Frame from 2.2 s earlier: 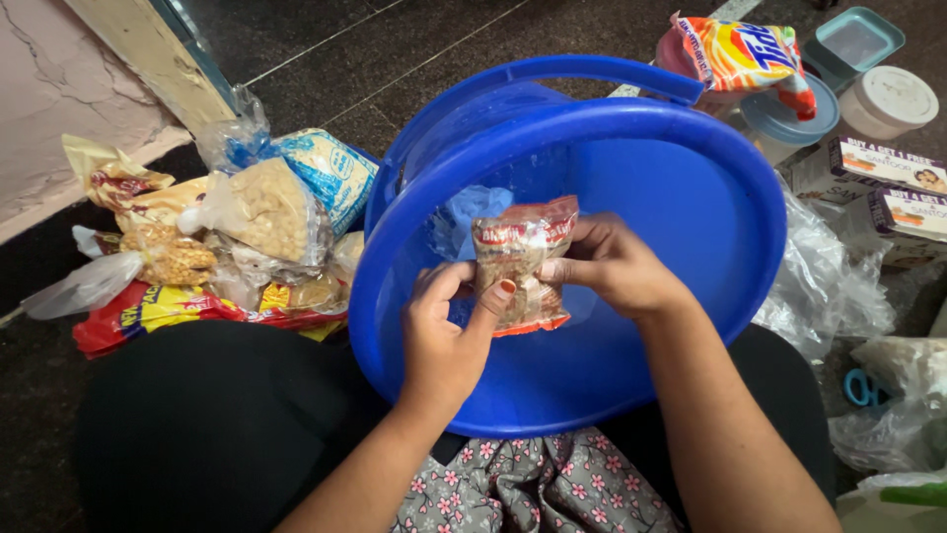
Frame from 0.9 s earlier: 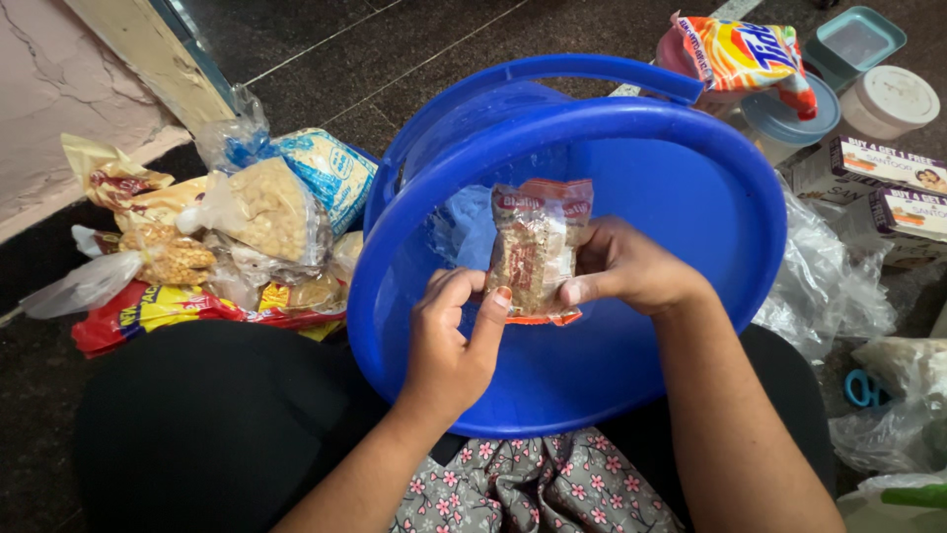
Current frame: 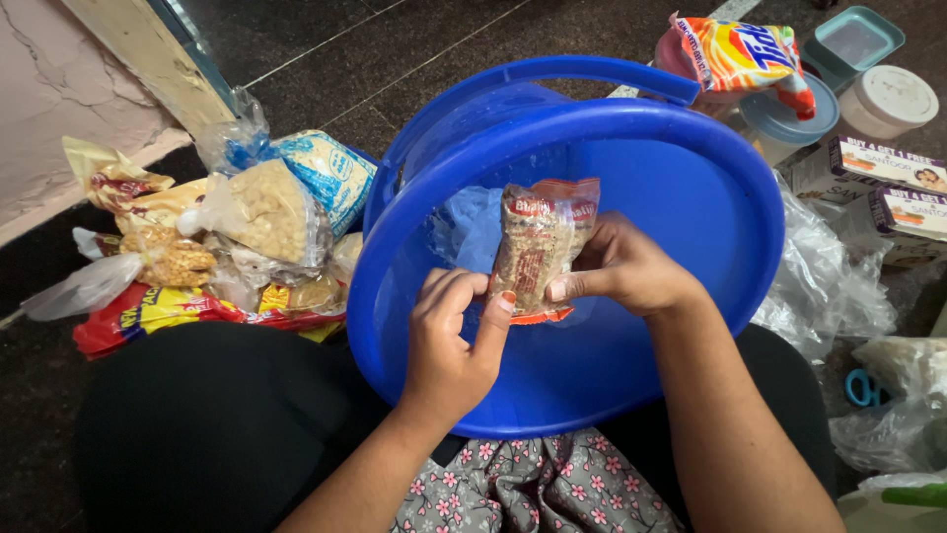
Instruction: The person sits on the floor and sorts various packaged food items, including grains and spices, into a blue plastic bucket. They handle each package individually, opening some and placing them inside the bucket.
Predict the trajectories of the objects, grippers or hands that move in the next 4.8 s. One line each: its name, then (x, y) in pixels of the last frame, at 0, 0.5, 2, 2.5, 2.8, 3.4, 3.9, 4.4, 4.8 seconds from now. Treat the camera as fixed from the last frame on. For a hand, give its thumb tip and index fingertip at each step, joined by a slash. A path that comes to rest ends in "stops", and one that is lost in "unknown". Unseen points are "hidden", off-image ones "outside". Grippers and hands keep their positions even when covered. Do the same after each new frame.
small clear spice packet with red edges: (542, 252) (541, 253) (516, 293) stops
left hand: (506, 295)/(494, 296) (506, 290)/(491, 293) (458, 231)/(510, 224) (455, 246)/(524, 241) (460, 244)/(522, 236) (473, 240)/(508, 245) (502, 255)/(546, 238) (651, 356)/(627, 272) (588, 286)/(596, 233)
right hand: (557, 298)/(533, 256) (557, 291)/(534, 258) (550, 283)/(572, 226) (569, 317)/(574, 235) (566, 356)/(584, 233) (500, 359)/(503, 259) (605, 254)/(626, 203) (600, 260)/(543, 245) (531, 277)/(525, 250)

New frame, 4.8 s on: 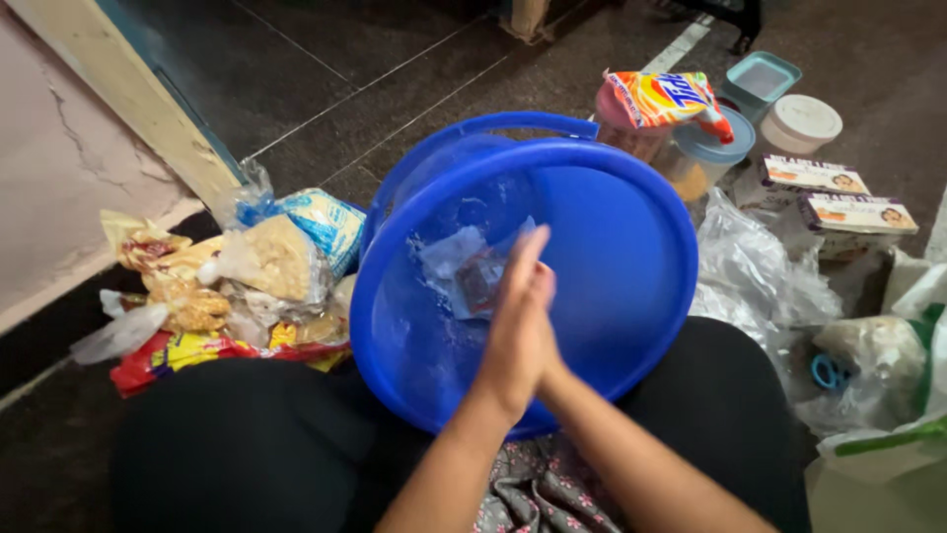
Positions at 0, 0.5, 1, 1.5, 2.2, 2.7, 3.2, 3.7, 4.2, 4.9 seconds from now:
small clear spice packet with red edges: (479, 280) (479, 280) (479, 280) (479, 280) (476, 290) (471, 259) (472, 257) (476, 269) (471, 251) hidden
blue plastic bucket: (524, 278) (524, 278) (524, 278) (522, 290) (520, 267) (528, 249) (531, 256) (520, 253) (512, 200) (517, 223)
left hand: (534, 287)/(540, 247) (500, 276)/(527, 254) (528, 297)/(528, 242) (413, 325)/(399, 319) (382, 265)/(382, 294) (377, 267)/(377, 267) (380, 265)/(379, 274) (380, 246)/(385, 255) (385, 174)/(387, 196) (379, 229)/(353, 194)
right hand: (494, 287)/(491, 268) (535, 270)/(518, 261) (561, 258)/(548, 254) (650, 256)/(674, 250) (662, 243)/(669, 266) (667, 245)/(675, 268) (672, 240)/(679, 268) (655, 226)/(663, 258) (641, 167)/(650, 193) (671, 223)/(652, 227)

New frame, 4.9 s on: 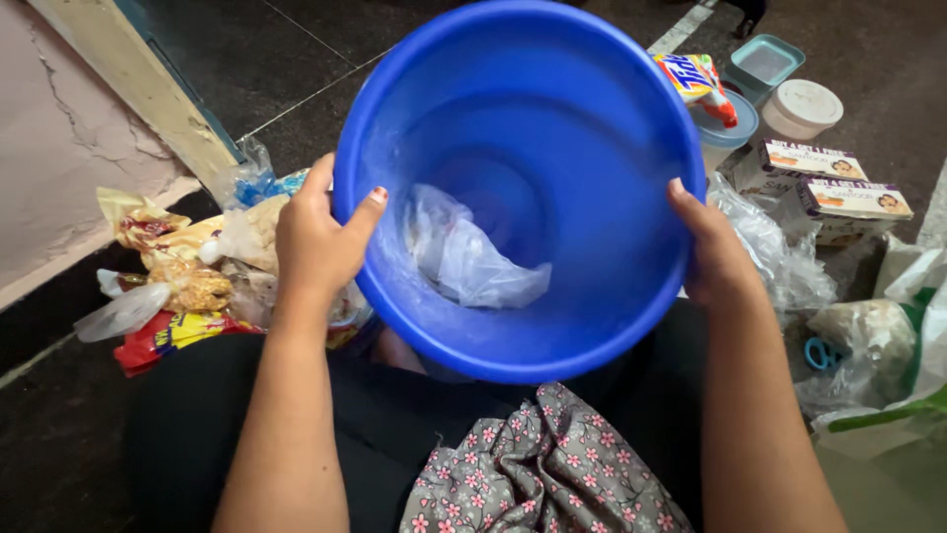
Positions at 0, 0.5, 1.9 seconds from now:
blue plastic bucket: (519, 192) (552, 168) (519, 199)
left hand: (380, 196)/(354, 163) (293, 203)/(329, 194) (366, 212)/(376, 193)
right hand: (674, 194)/(655, 200) (676, 234)/(683, 196) (642, 223)/(653, 172)

